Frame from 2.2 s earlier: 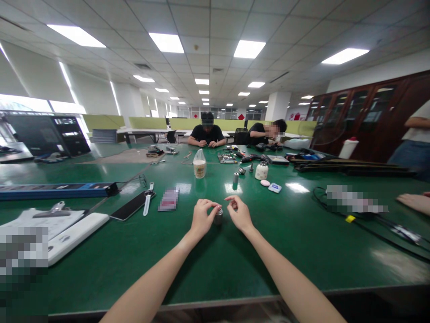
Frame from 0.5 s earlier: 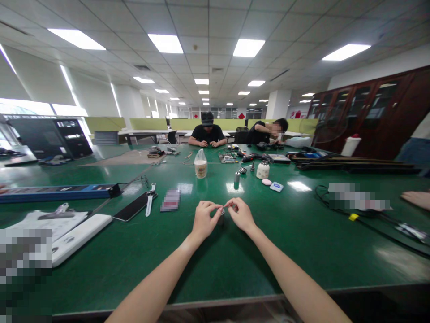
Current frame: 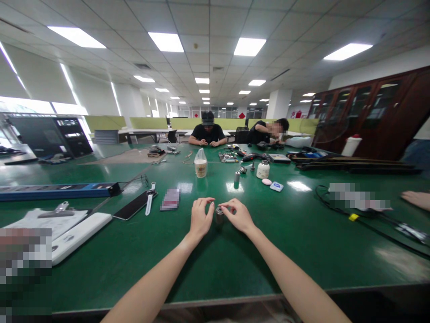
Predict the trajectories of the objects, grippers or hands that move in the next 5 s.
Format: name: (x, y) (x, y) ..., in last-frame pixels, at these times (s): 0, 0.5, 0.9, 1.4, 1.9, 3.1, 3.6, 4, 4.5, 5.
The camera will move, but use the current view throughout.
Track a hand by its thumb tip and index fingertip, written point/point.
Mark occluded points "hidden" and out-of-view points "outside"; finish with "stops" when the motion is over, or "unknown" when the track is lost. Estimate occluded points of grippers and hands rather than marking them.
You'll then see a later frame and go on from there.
tiny metal screw: (220, 206) (222, 200) (227, 206) (220, 206) (220, 207) (220, 206) (219, 209) (220, 203) (229, 208) (219, 206)
left hand: (213, 204)/(215, 201) (213, 205)/(215, 203) (213, 205)/(216, 204) (213, 205)/(215, 204) (219, 208)/(219, 205) (219, 207)/(219, 206) (212, 204)/(217, 200) (209, 207)/(214, 212) (202, 204)/(206, 212) (205, 206)/(209, 215)
right hand: (222, 208)/(219, 206) (225, 202)/(223, 200) (229, 206)/(229, 206) (222, 207)/(220, 206) (230, 203)/(222, 201) (237, 202)/(238, 211) (228, 207)/(221, 205) (222, 204)/(221, 203) (230, 208)/(230, 205) (221, 207)/(219, 205)

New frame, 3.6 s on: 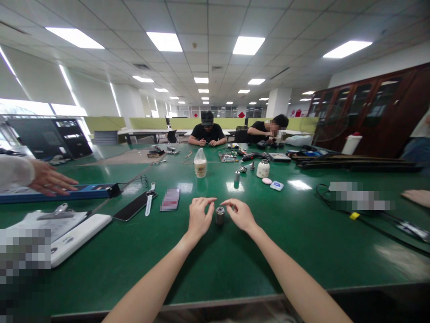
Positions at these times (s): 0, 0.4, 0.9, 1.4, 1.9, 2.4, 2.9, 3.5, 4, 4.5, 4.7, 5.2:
tiny metal screw: (220, 209) (220, 203) (229, 207) (219, 206) (219, 207) (221, 207) (208, 210) (221, 207) (219, 207) (228, 208) (227, 208) (218, 207)
left hand: (213, 204)/(217, 200) (209, 207)/(214, 212) (202, 204)/(206, 212) (205, 206)/(209, 216) (209, 207)/(214, 214) (221, 208)/(221, 207) (206, 210)/(205, 209) (220, 208)/(221, 206) (212, 202)/(213, 200) (212, 204)/(214, 202) stops
right hand: (228, 206)/(222, 205) (222, 204)/(221, 203) (231, 208)/(230, 205) (222, 207)/(219, 205) (221, 208)/(219, 208) (227, 202)/(223, 200) (228, 201)/(224, 200) (228, 202)/(223, 201) (220, 207)/(219, 206) (229, 209)/(229, 206) (229, 209)/(228, 208) (219, 209)/(217, 207)

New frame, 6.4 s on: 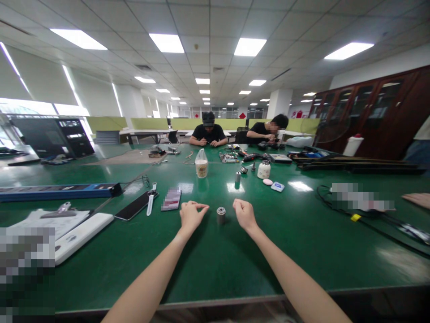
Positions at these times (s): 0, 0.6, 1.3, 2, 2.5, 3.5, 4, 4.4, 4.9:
tiny metal screw: (209, 207) (221, 207) (222, 208) (222, 201) (229, 208) (220, 209) (220, 204) (208, 208) (221, 206)
left hand: (208, 206)/(207, 206) (219, 207)/(220, 207) (221, 209)/(221, 209) (212, 206)/(218, 207) (208, 206)/(212, 214) (214, 207)/(218, 207) (218, 205)/(218, 204) (207, 208)/(205, 209) (221, 208)/(221, 207)
right hand: (236, 203)/(238, 212) (235, 204)/(237, 213) (232, 205)/(234, 214) (225, 201)/(223, 201) (231, 207)/(231, 205) (226, 204)/(221, 200) (229, 202)/(224, 200) stops

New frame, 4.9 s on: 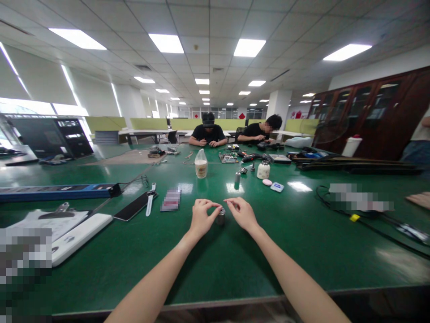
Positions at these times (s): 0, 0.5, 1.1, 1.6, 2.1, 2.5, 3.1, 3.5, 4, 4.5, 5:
tiny metal screw: (221, 206) (221, 207) (218, 208) (229, 204) (231, 205) (225, 200) (219, 207) (221, 208) (210, 207) (214, 206) (221, 207)
left hand: (221, 208)/(221, 207) (220, 209)/(221, 206) (215, 206)/(214, 200) (214, 205)/(214, 200) (213, 205)/(213, 212) (207, 205)/(211, 212) (212, 204)/(213, 207) (221, 210)/(221, 209) (209, 207)/(208, 207) (212, 207)/(213, 206) (219, 207)/(221, 205)
right hand: (229, 202)/(224, 201) (227, 204)/(223, 203) (220, 208)/(220, 210) (230, 202)/(231, 204) (232, 204)/(233, 204) (227, 202)/(225, 201) (221, 207)/(218, 208) (233, 202)/(226, 197) (234, 204)/(225, 200) stops

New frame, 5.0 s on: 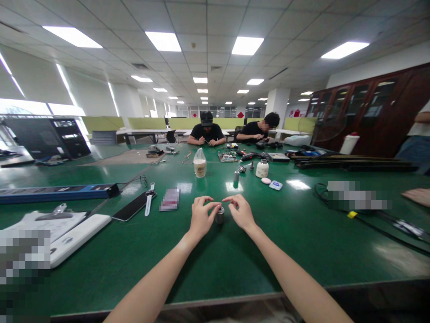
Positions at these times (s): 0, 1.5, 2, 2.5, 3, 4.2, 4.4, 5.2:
tiny metal screw: (220, 205) (227, 199) (218, 206) (217, 206) (221, 206) (220, 206) (220, 206) (224, 200)
left hand: (219, 206)/(220, 204) (207, 207)/(210, 216) (209, 207)/(214, 213) (210, 207)/(216, 209) (220, 209)/(221, 206) (219, 207)/(220, 206) (218, 207)/(220, 206) (210, 203)/(215, 204)
right hand: (232, 204)/(223, 201) (228, 201)/(227, 200) (221, 206)/(220, 206) (221, 207)/(218, 206) (232, 201)/(225, 198) (232, 203)/(224, 202) (230, 203)/(223, 202) (225, 201)/(224, 201)

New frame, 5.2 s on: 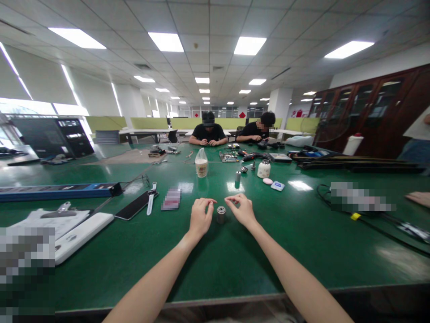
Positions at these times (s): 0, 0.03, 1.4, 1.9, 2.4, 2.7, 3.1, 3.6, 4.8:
tiny metal screw: (225, 200) (226, 199) (221, 205) (220, 204) (223, 207) (210, 205) (214, 204) (221, 207) (228, 202)
right hand: (227, 202)/(225, 201) (228, 201)/(227, 200) (223, 206)/(222, 204) (224, 206)/(221, 204) (236, 202)/(234, 211) (235, 202)/(237, 211) (234, 203)/(237, 212) (233, 204)/(235, 212) (229, 202)/(228, 202)

